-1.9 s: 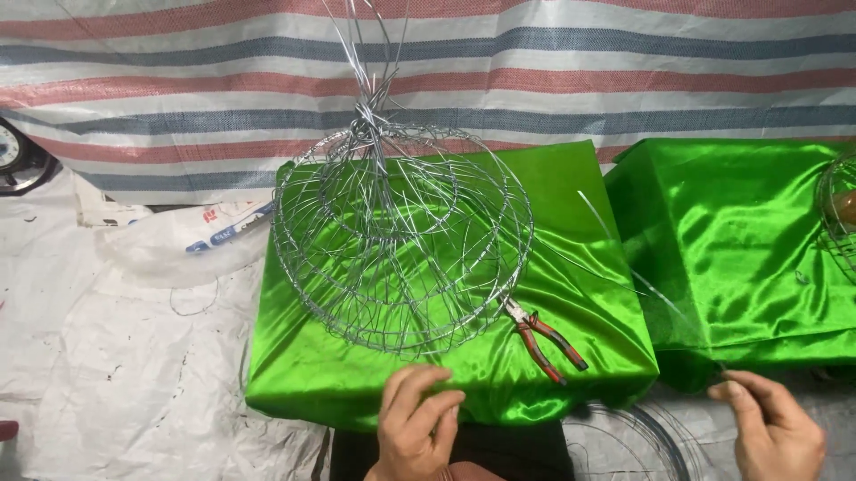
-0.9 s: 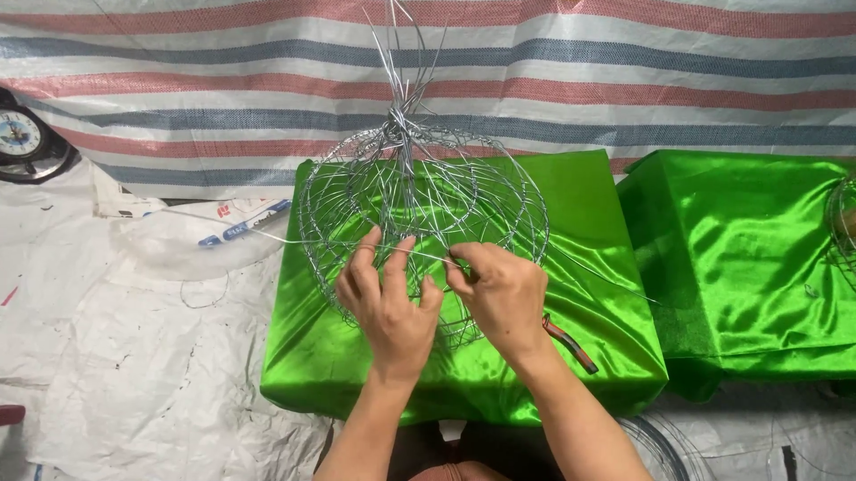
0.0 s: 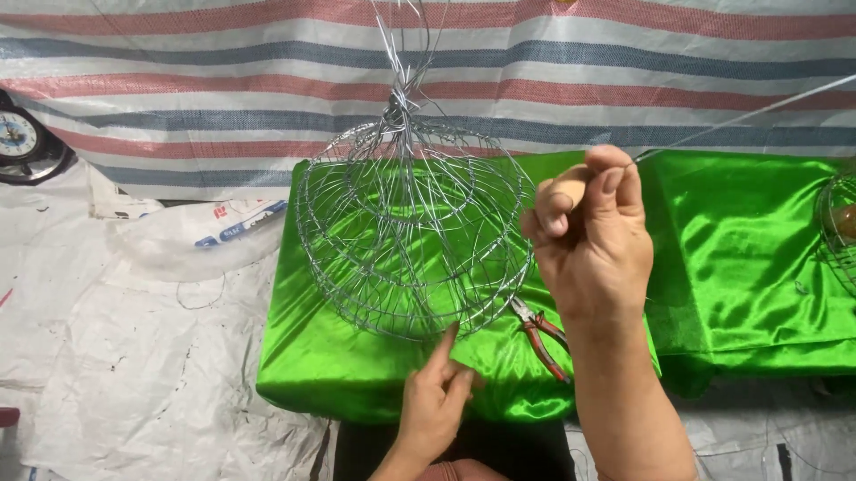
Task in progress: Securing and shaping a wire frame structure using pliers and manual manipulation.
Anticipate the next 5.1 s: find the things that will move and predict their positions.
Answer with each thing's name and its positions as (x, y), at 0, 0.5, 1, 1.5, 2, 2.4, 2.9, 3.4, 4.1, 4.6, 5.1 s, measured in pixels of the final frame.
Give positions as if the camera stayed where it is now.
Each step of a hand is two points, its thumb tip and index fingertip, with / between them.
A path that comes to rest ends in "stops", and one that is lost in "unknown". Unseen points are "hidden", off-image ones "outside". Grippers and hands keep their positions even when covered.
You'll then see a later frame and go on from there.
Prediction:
long thin silver wire strand: (639, 158) (600, 261) (568, 341) (538, 341) (535, 319) (519, 327) (480, 302) (444, 347) (432, 367) (443, 355) (446, 403)
left hand: (467, 369)/(454, 323) (440, 375)/(433, 345) (446, 356)/(438, 327) (437, 352)/(444, 332) (426, 357)/(421, 337) (424, 364)/(422, 344) (406, 392)/(415, 388) (427, 401)/(422, 383) (438, 371)/(442, 344) (444, 351)/(455, 346) (438, 344)/(451, 371)
right hand: (621, 173)/(599, 162) (575, 266)/(560, 257) (525, 336)/(514, 325) (500, 329)/(489, 321) (476, 323)/(465, 311) (454, 332)/(454, 327) (477, 314)/(475, 308) (474, 326)/(472, 317) (450, 325)/(460, 324) (449, 332)/(457, 336) (443, 379)/(453, 381)

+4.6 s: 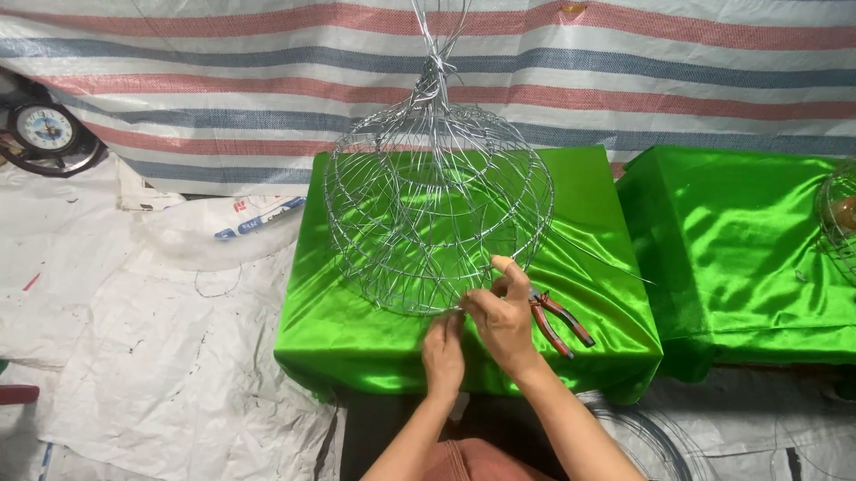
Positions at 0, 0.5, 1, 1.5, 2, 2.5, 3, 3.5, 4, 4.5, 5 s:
long thin silver wire strand: (455, 318) (457, 361) (461, 365) (457, 354) (459, 361) (454, 363) (456, 361) (473, 289) (463, 306) (454, 306) (455, 314)
left hand: (456, 317)/(466, 315) (450, 309)/(461, 335) (455, 317)/(463, 322) (463, 324)/(463, 327) (462, 326)/(464, 325) (453, 337)/(464, 323) (449, 329)/(457, 325) (452, 325)/(461, 316) (469, 315)/(472, 301) (457, 312)/(468, 307) (456, 325)/(458, 303)
right hand: (461, 293)/(468, 297) (455, 335)/(465, 336) (462, 353)/(465, 345) (472, 357)/(466, 346) (457, 365)/(452, 383) (453, 396)/(463, 364) (458, 407)/(463, 388) (475, 277)/(468, 280) (466, 312)/(463, 314) (460, 304)/(464, 318) (531, 321)/(546, 314)

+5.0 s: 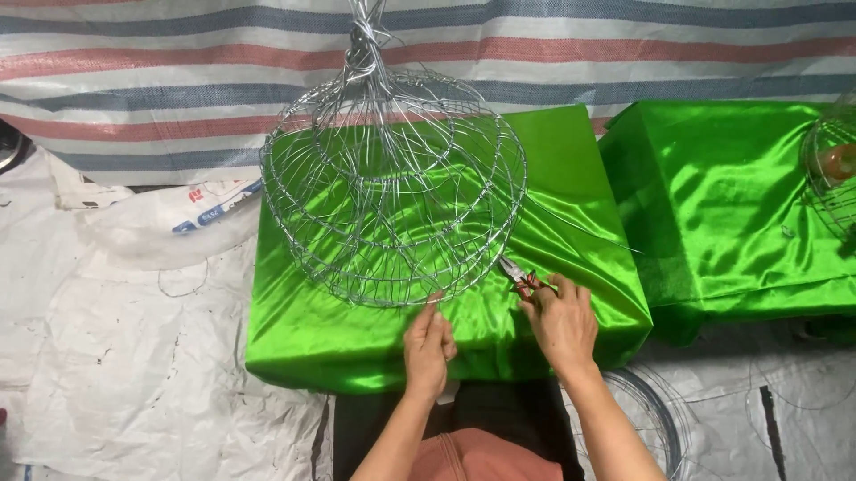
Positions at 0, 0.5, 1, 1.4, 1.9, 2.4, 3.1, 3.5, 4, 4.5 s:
red and black pliers: (531, 286) (562, 294) (456, 366) (454, 355) (453, 350) (448, 367) (471, 337) (471, 327) stops
long thin silver wire strand: (436, 305) (433, 306) (435, 311) (434, 311) (428, 315) (379, 351) (339, 304) (317, 315) (310, 321) (336, 332)
left hand: (438, 316)/(438, 292) (440, 317)/(442, 295) (445, 319)/(444, 302) (435, 323)/(437, 307) (440, 326)/(443, 312) (435, 329)/(436, 314) (433, 326)/(442, 330) (432, 327)/(442, 331) (434, 330)/(444, 333) (434, 331)/(442, 344)
right hand: (517, 303)/(532, 294) (564, 304)/(562, 310) (478, 414)/(433, 373) (472, 400)/(439, 368) (459, 394)/(434, 360) (460, 418)/(430, 381) (485, 383)/(473, 372) (490, 370)/(482, 362) (490, 362)/(481, 357) (490, 358)/(474, 358)

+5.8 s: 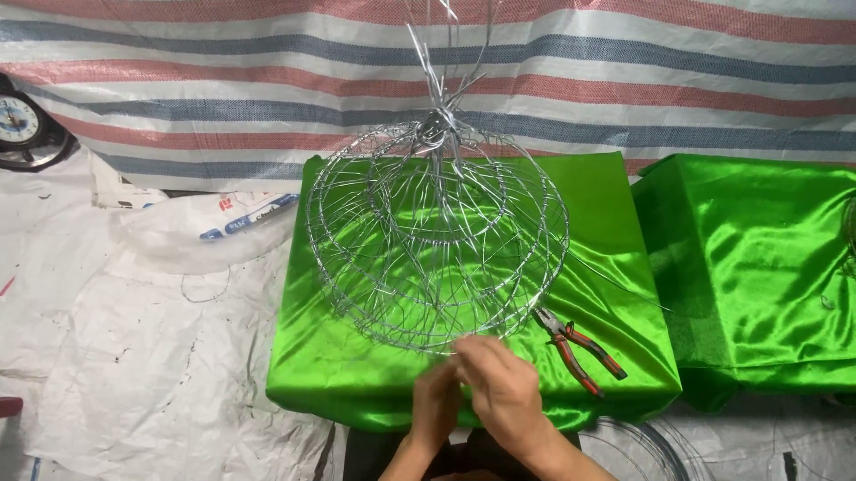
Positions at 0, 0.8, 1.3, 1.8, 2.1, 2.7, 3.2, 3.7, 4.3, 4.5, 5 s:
long thin silver wire strand: (448, 354) (467, 344) (476, 322) (477, 327) (455, 276) (486, 292) (498, 302) (500, 359) (482, 329) (478, 329) (477, 334)
left hand: (455, 374)/(469, 380) (456, 352)/(450, 338) (481, 323)/(472, 314) (468, 319)/(461, 319) (471, 318)/(454, 327) (497, 348)/(496, 342) (503, 350)/(491, 362) (499, 388)/(497, 393) (499, 380)/(481, 341) (500, 381)/(469, 336) (479, 370)/(469, 359)
right hand: (464, 359)/(452, 351) (481, 336)/(485, 327) (483, 315)/(488, 319) (487, 316)/(492, 316) (454, 277)/(467, 260) (495, 296)/(495, 277) (510, 300)/(505, 301) (514, 397)/(510, 361) (473, 313)/(483, 315) (470, 323)/(490, 333) (481, 341)/(490, 332)

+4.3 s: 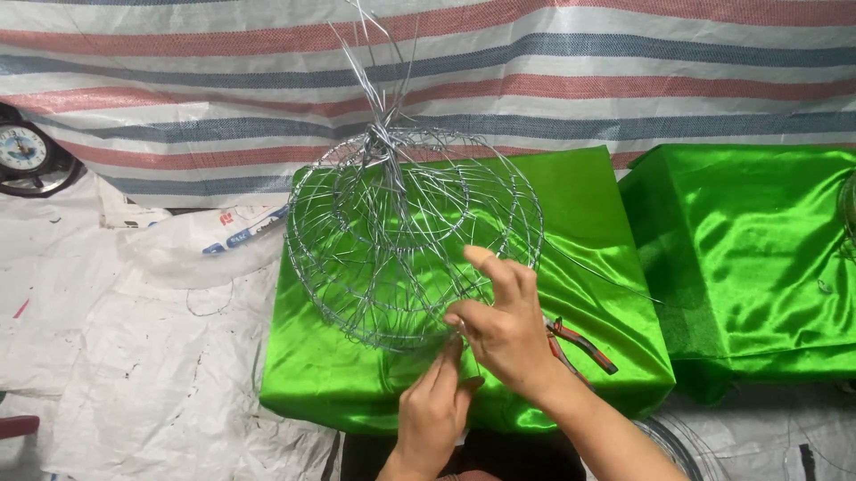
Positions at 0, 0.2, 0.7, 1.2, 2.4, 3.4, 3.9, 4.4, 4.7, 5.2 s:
long thin silver wire strand: (457, 327) (456, 327) (455, 333) (458, 345) (457, 352) (459, 387) (468, 424) (447, 408) (441, 395) (479, 361)
left hand: (478, 377)/(458, 339) (480, 379)/(448, 335) (461, 369)/(450, 358) (473, 371)/(442, 338) (443, 335)/(422, 330) (441, 329)/(441, 328) (446, 334)/(438, 332) (425, 327)/(444, 331) (420, 334)/(441, 332) (447, 338)/(428, 339)
right hand: (445, 311)/(457, 313) (446, 321)/(466, 330) (456, 339)/(464, 330) (469, 341)/(480, 363) (484, 354)/(477, 377) (484, 412)/(489, 428) (462, 399)/(455, 384) (471, 438)/(452, 427) (464, 429)/(448, 418) (434, 357)/(445, 347)

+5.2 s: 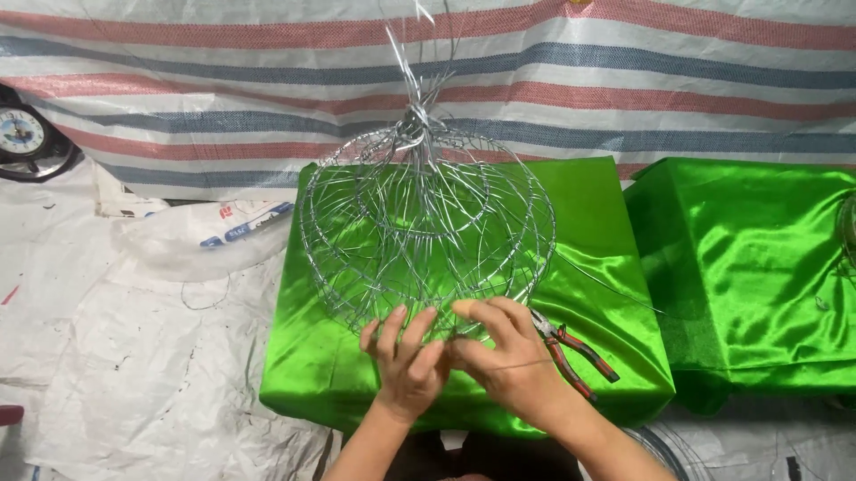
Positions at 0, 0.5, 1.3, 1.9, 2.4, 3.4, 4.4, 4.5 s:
long thin silver wire strand: (488, 365) (452, 337) (453, 331) (451, 270) (456, 301) (445, 295) hidden hidden
left hand: (456, 341)/(438, 341) (448, 333)/(425, 344) (433, 288)/(434, 283) (451, 320)/(442, 303) (471, 350)/(444, 303) (442, 310)/(429, 307) (431, 299)/(430, 304) (433, 300)/(430, 303)
right hand: (443, 360)/(455, 350) (447, 341)/(459, 330) (447, 343)/(463, 337) (448, 266)/(459, 246) (457, 326)/(451, 291) (475, 274)/(441, 266) (435, 305)/(453, 291) (434, 304)/(454, 290)

